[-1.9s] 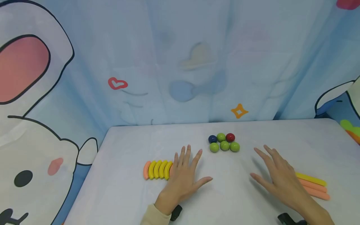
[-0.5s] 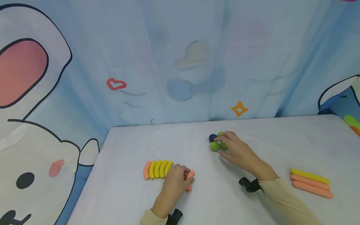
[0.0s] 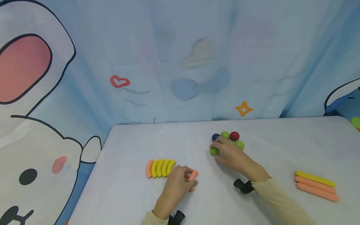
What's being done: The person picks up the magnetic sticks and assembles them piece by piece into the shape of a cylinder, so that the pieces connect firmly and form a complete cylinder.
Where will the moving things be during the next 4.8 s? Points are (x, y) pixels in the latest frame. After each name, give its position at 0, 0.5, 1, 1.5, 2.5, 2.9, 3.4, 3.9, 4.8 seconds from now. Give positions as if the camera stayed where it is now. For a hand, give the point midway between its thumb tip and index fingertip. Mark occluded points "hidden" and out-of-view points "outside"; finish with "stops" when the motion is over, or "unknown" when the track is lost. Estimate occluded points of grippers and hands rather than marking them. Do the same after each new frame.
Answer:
pink curved magnetic stick: (192, 179) (195, 178) (195, 178) (195, 178) (203, 183) (200, 182) (198, 179) (199, 175) (206, 175)
green magnetic ball: (214, 151) (211, 165) (205, 166) (205, 167) (205, 168) (205, 168) (207, 169) (214, 174) (220, 182)
left hand: (204, 176) (207, 174) (208, 174) (208, 174) (212, 175) (210, 174) (210, 173) (209, 174) (216, 174)
right hand: (222, 152) (218, 165) (212, 167) (211, 168) (213, 170) (212, 169) (213, 170) (220, 175) (223, 184)

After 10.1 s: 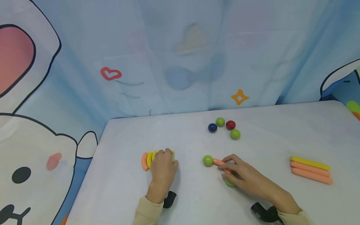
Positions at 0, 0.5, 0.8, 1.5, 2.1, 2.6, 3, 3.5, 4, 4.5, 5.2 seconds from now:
pink curved magnetic stick: (222, 164) (223, 164) (223, 164) (223, 165) (223, 164) (223, 164) (223, 164) (224, 164) (225, 164) (229, 169) (237, 179)
green magnetic ball: (230, 181) (230, 181) (231, 181) (231, 180) (231, 180) (231, 180) (231, 179) (233, 179) (234, 178) (237, 187) (236, 196)
green magnetic ball: (208, 161) (208, 160) (209, 160) (208, 161) (209, 160) (209, 160) (209, 160) (210, 161) (210, 160) (215, 165) (227, 165)
yellow curved magnetic stick: (172, 156) (190, 163) (195, 164) (196, 163) (196, 163) (198, 164) (198, 165) (199, 167) (200, 167) (203, 167) (212, 161)
left hand: (183, 159) (199, 163) (204, 164) (207, 162) (206, 163) (209, 163) (210, 164) (211, 165) (212, 165) (215, 166) (221, 162)
right hand: (227, 171) (227, 171) (227, 171) (227, 172) (228, 174) (228, 173) (229, 176) (235, 181) (235, 179) (233, 168) (234, 166)

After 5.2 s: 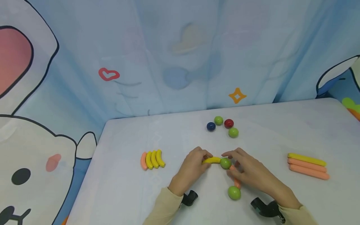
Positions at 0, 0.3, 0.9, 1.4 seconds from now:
pink curved magnetic stick: (236, 177) (242, 182) (250, 186) (249, 185)
green magnetic ball: (235, 193) (237, 196) (242, 200) (241, 198)
green magnetic ball: (226, 163) (232, 166) (243, 169) (242, 168)
green magnetic ball: (233, 133) (233, 133) (236, 133) (222, 141)
yellow curved magnetic stick: (211, 160) (218, 161) (227, 162) (227, 161)
left hand: (220, 160) (230, 149) (244, 132) (233, 141)
right hand: (232, 164) (237, 167) (248, 169) (247, 168)

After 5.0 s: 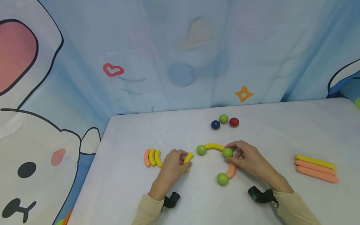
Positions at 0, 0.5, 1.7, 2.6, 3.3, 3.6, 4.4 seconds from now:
pink curved magnetic stick: (232, 169) (232, 170) (226, 167) (219, 167) stops
green magnetic ball: (223, 179) (222, 179) (211, 172) (205, 169) stops
yellow curved magnetic stick: (187, 159) (192, 157) (196, 160) (196, 158) (196, 161) (196, 152) (196, 159)
left hand: (198, 159) (204, 155) (207, 152) (207, 150) (217, 164) (218, 169) (210, 142)
right hand: (234, 153) (234, 153) (226, 163) (223, 164) (223, 164) (223, 164) (229, 154)

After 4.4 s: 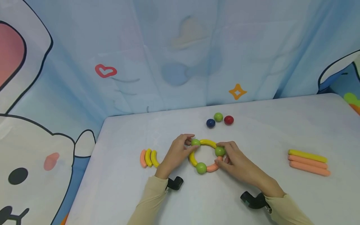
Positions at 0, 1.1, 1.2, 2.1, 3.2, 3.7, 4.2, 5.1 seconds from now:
pink curved magnetic stick: (215, 166) (216, 167) (215, 167) (218, 161) (217, 152) stops
green magnetic ball: (201, 168) (202, 170) (202, 170) (210, 172) (221, 166) stops
green magnetic ball: (220, 151) (220, 152) (220, 152) (213, 147) (204, 146) stops
green magnetic ball: (195, 143) (195, 146) (195, 146) (190, 153) (194, 167) (194, 167) (198, 167) (199, 167)
yellow curved magnetic stick: (209, 142) (208, 144) (208, 144) (200, 145) (194, 153) stops
yellow curved magnetic stick: (192, 158) (193, 160) (193, 160) (197, 170) (208, 175) (211, 174) stops
long straight yellow magnetic stick: (308, 156) (308, 156) (308, 156) (308, 156) (308, 156) (308, 156) (301, 153) (204, 136)
left hand: (206, 140) (208, 144) (208, 144) (203, 152) (205, 150) (207, 167) (209, 166) (210, 166)
right hand: (225, 152) (227, 152) (226, 152) (230, 151) (242, 145) unknown

